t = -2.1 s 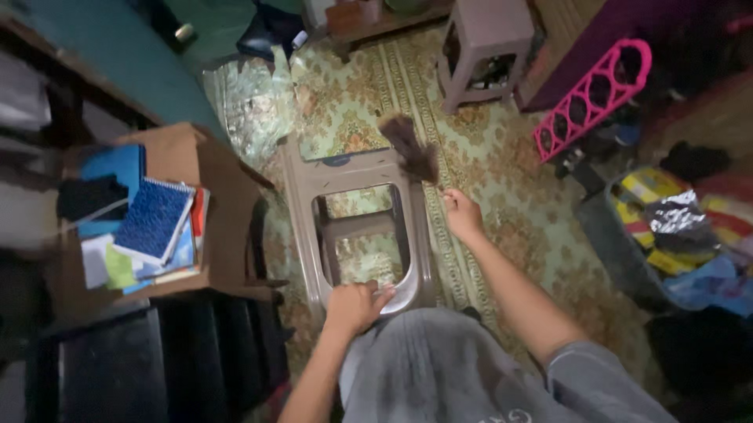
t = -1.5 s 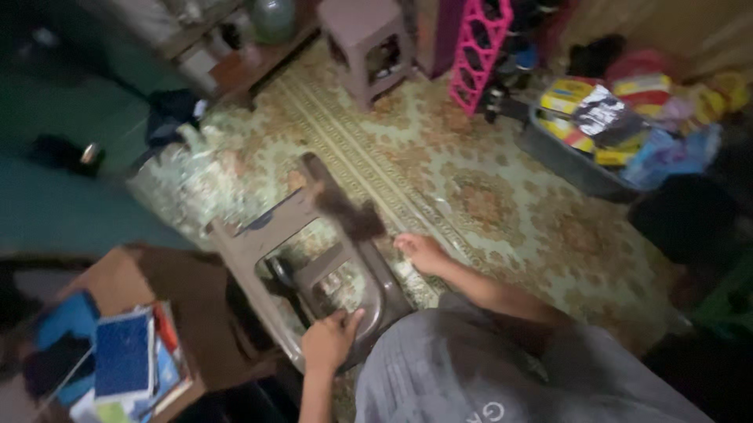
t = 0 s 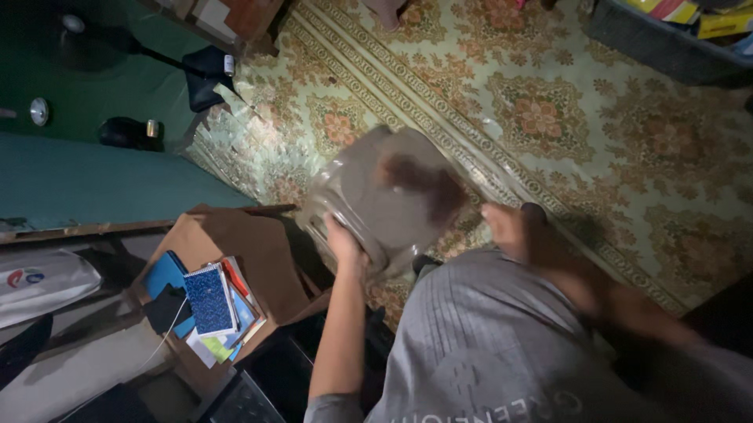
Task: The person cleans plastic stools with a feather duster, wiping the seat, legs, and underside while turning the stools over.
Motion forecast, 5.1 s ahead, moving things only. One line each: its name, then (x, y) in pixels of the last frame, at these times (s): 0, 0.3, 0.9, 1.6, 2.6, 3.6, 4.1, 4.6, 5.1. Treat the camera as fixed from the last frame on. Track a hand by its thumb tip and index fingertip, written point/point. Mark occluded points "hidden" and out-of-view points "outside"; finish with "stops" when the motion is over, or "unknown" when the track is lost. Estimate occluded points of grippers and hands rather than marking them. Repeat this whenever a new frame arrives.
gray-brown plastic stool: (382, 202) (371, 206) (381, 198) (381, 189) (375, 155) (348, 185) (365, 176) (365, 182) (355, 181)
brown feather duster: (433, 188) (388, 163) (391, 108) (393, 140) (344, 94) (370, 119) (307, 140) (367, 110) (414, 137)
left hand: (328, 213)/(345, 201) (366, 225)/(376, 238) (402, 251)/(400, 264) (369, 240)/(377, 244) (419, 192)/(409, 202) (402, 213)/(389, 223) (416, 215)/(402, 221) (415, 217)/(399, 219) (385, 201)/(374, 214)
right hand: (489, 219)/(492, 221) (449, 187)/(445, 179) (431, 135)/(431, 135) (440, 164)/(441, 174) (396, 113)/(396, 109) (420, 124)/(420, 118) (360, 134)/(361, 133) (419, 121)/(421, 117) (462, 166)/(461, 161)

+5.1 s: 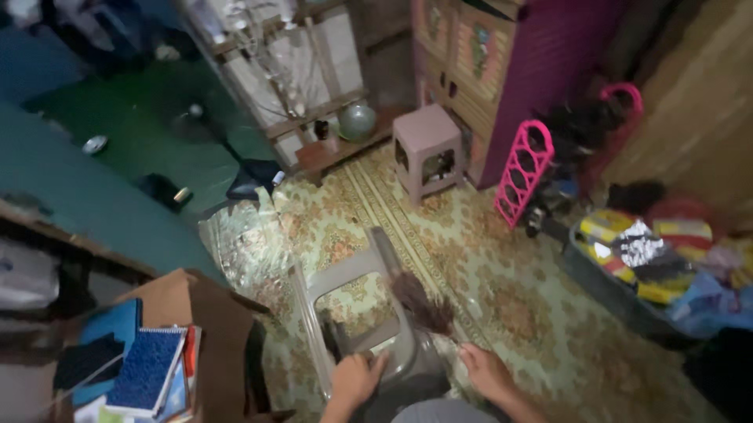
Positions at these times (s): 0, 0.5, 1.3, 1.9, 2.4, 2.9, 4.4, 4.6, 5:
gray-brown plastic stool: (365, 323) (397, 351) (397, 345) (417, 331) (415, 329) (427, 332) (396, 310) stops
brown feather duster: (427, 309) (450, 340) (468, 329) (439, 280) (454, 304) (428, 316) (432, 281) (437, 288) (472, 281)
left hand: (384, 354)/(367, 362) (368, 326)/(367, 340) (370, 327)/(373, 345) (410, 386)/(397, 391) (406, 386)/(394, 391) (365, 368)/(363, 378) (438, 366)/(418, 375) stops
right hand: (460, 352)/(459, 348) (477, 397)/(476, 393) (497, 383)/(497, 377) (474, 320)/(472, 319) (482, 356)/(479, 366) (460, 369)/(457, 375) (475, 305)/(478, 302) (482, 318)/(485, 316) (501, 324)/(501, 322)

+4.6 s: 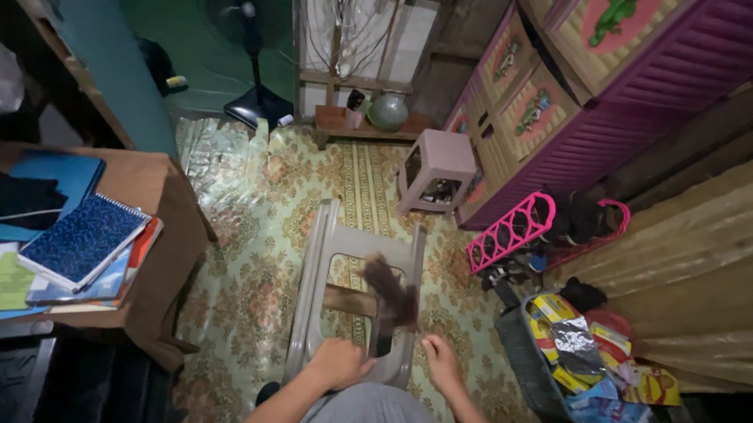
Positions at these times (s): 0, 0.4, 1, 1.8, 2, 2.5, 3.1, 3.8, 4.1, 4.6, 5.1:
gray-brown plastic stool: (355, 300) (357, 301) (367, 307) (326, 304) (320, 305) (335, 321) (341, 323) (406, 326) (392, 323) (360, 308) (340, 317)
brown feather duster: (394, 295) (428, 302) (326, 298) (398, 290) (376, 317) (382, 344) (396, 356) (434, 325) (436, 325) (406, 320) (388, 251)
left hand: (373, 365)/(350, 366) (370, 366)/(345, 369) (368, 377)/(346, 372) (344, 350)/(330, 350) (337, 334)/(324, 337) (321, 284)/(321, 292) (349, 298)/(345, 312) (378, 385)/(363, 377) (372, 382)/(356, 376) (354, 370)/(341, 368) (355, 376)/(343, 374)
right hand: (424, 339)/(425, 338) (438, 351)/(436, 350) (383, 310)/(375, 300) (415, 337)/(417, 329) (400, 361)/(399, 357) (402, 406)/(402, 402) (408, 417)/(411, 408) (444, 378)/(444, 381) (435, 377)/(435, 381) (414, 378)/(414, 374) (404, 292)/(403, 292)

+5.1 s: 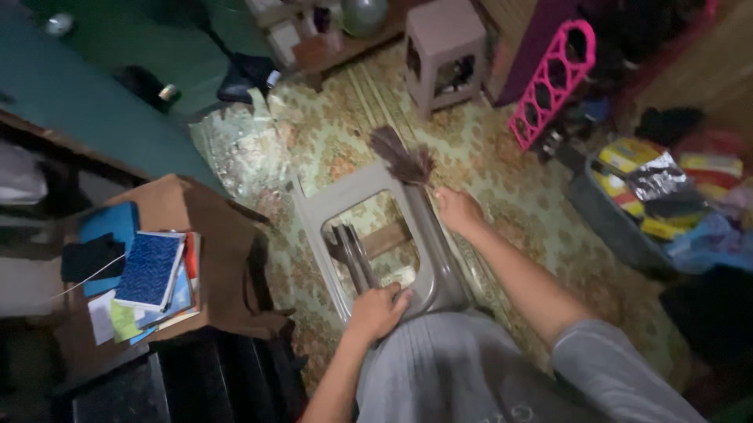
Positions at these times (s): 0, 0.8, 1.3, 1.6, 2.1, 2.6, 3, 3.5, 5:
gray-brown plastic stool: (376, 247) (337, 244) (369, 230) (377, 228) (384, 232) (354, 235) (356, 239) (348, 243) (370, 228)
brown feather duster: (407, 162) (384, 194) (369, 195) (373, 203) (364, 195) (374, 186) (395, 200) (403, 233) (398, 166)
left hand: (409, 295)/(400, 295) (364, 279)/(360, 288) (312, 266)/(312, 273) (400, 264)/(390, 267) (414, 279)/(396, 284) (394, 276)/(379, 287) (392, 275)/(380, 287) (362, 258)/(359, 265) (392, 276)/(388, 281)
right hand: (438, 197)/(439, 197) (412, 220)/(416, 232) (409, 240)/(410, 249) (411, 249)/(410, 257) (415, 202)/(413, 197) (416, 204)/(416, 200) (442, 218)/(441, 214) (461, 252)/(460, 245) (446, 193)/(448, 192)

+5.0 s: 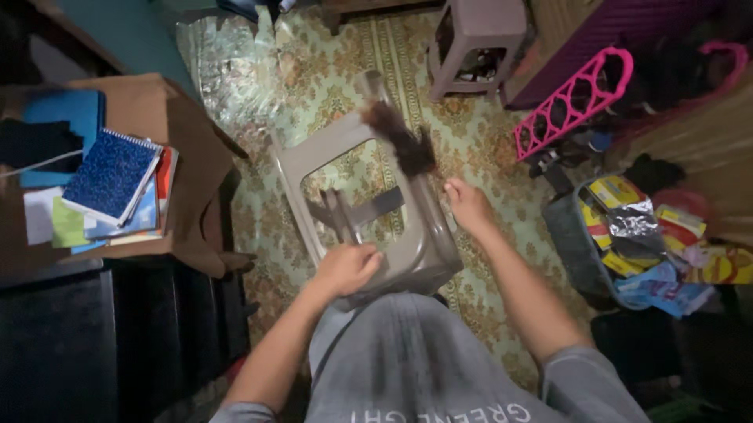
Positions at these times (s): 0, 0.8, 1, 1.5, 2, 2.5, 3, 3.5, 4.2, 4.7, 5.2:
gray-brown plastic stool: (367, 202) (354, 206) (359, 205) (358, 204) (366, 214) (378, 197) (355, 205) (356, 217) (342, 215) (345, 215) (348, 218)
brown feather duster: (406, 145) (352, 148) (340, 172) (431, 165) (409, 160) (377, 170) (348, 179) (329, 140) (372, 145) (379, 152) (392, 142)
left hand: (379, 257)/(372, 260) (400, 261)/(390, 262) (401, 259)/(391, 263) (390, 252)/(387, 250) (334, 240)/(332, 251) (399, 246)/(393, 238) (384, 263)/(372, 266) (382, 274)/(363, 273) (373, 281)/(355, 284) (374, 285)/(355, 292) (371, 291)/(360, 295)
right hand: (447, 186)/(448, 184) (402, 182)/(400, 181) (400, 183)/(397, 178) (448, 203)/(443, 211) (428, 219)/(424, 224) (405, 224)/(404, 231) (398, 202)/(397, 196) (370, 170)/(368, 166) (398, 182)/(398, 180) (417, 189)/(417, 183) (421, 189)/(419, 181)

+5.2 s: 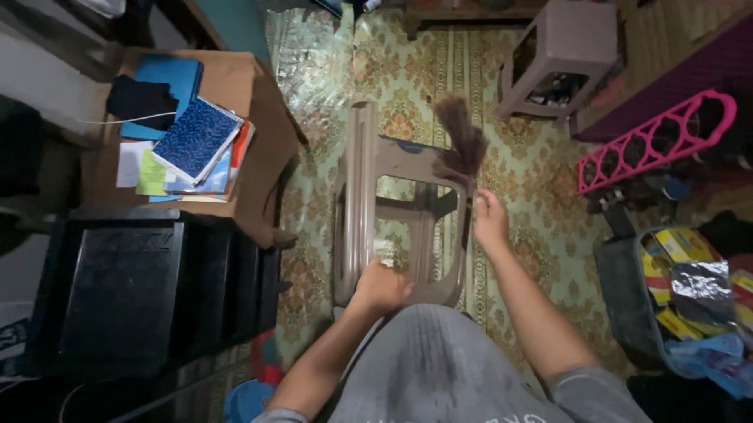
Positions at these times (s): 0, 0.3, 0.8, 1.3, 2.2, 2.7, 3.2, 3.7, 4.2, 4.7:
gray-brown plastic stool: (404, 211) (409, 215) (398, 215) (389, 212) (398, 208) (380, 204) (397, 211) (379, 217) (401, 204) (401, 201)
brown feather duster: (464, 147) (455, 152) (453, 156) (556, 147) (390, 174) (451, 150) (452, 133) (428, 224) (475, 203) (488, 173)
left hand: (410, 288)/(398, 289) (409, 289)/(396, 286) (400, 288)/(393, 291) (402, 287)/(389, 288) (415, 281)/(396, 276) (402, 262)/(382, 266) (402, 257)/(382, 262) (369, 201)/(369, 211) (374, 180)/(385, 185) (423, 210)/(415, 224)
right hand: (481, 200)/(481, 192) (473, 201)/(466, 197) (468, 204)/(461, 206) (533, 188)/(526, 188) (437, 204)/(434, 203) (473, 194)/(470, 193) (473, 178)/(472, 179) (472, 266)/(468, 257) (493, 260)/(492, 256) (512, 226)/(514, 219)

